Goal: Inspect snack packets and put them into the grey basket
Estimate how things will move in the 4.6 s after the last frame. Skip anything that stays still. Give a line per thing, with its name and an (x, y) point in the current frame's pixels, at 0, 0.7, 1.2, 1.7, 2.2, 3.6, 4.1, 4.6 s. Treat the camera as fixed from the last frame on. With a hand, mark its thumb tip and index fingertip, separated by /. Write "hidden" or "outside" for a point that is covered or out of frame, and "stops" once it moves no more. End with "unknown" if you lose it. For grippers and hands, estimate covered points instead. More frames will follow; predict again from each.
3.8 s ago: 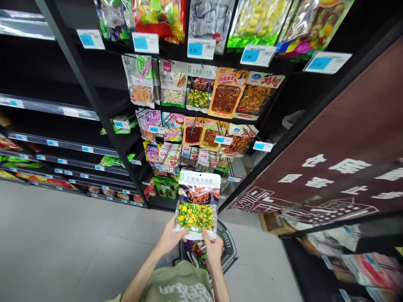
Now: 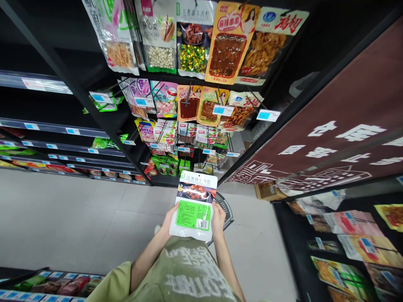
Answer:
white beef snack packet with green and gold wrapped pieces: (195, 206) (193, 207) (191, 208) (191, 208) (190, 207) (193, 209) (177, 206) (186, 203)
right hand: (213, 202)/(214, 212) (212, 204)/(212, 213) (211, 205)/(210, 213) (210, 205)/(209, 213) (208, 204)/(208, 212) (209, 202)/(207, 211) (198, 203)/(199, 200) (206, 201)/(204, 199)

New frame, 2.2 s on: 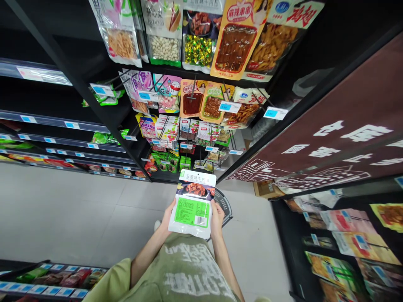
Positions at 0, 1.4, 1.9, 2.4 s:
white beef snack packet with green and gold wrapped pieces: (193, 204) (196, 206) (180, 203) (189, 200)
right hand: (212, 201)/(211, 210) (213, 200)/(210, 209) (202, 201)/(202, 197) (209, 198)/(207, 197)

